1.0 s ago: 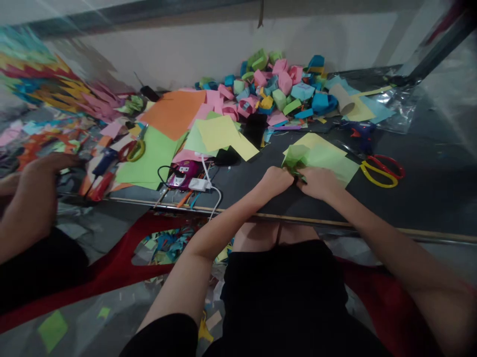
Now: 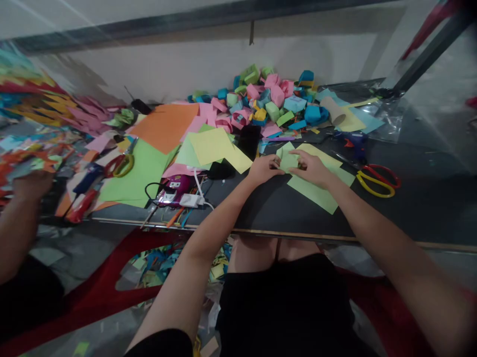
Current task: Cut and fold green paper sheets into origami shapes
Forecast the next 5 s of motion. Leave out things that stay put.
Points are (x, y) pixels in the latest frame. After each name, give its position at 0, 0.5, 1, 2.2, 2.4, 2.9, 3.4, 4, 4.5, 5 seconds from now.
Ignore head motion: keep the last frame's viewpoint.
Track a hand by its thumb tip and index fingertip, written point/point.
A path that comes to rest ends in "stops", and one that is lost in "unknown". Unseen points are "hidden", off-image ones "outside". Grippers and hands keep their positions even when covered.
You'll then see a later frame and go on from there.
left hand: (283, 173)/(279, 165) (282, 171)/(280, 165) (285, 164)/(275, 171) (288, 169)/(284, 168) (286, 171)/(281, 173) (289, 170)/(285, 173) (289, 174)/(283, 173) (287, 170)/(283, 170) (283, 167)/(279, 169) (285, 170)/(283, 171)
right hand: (289, 168)/(287, 152) (287, 168)/(291, 151) (289, 167)/(289, 157) (290, 166)/(288, 169) (291, 166)/(290, 170) (292, 165)/(294, 172) (290, 170)/(293, 174) (288, 170)/(291, 173) (285, 167)/(285, 169) (286, 168)/(288, 172)

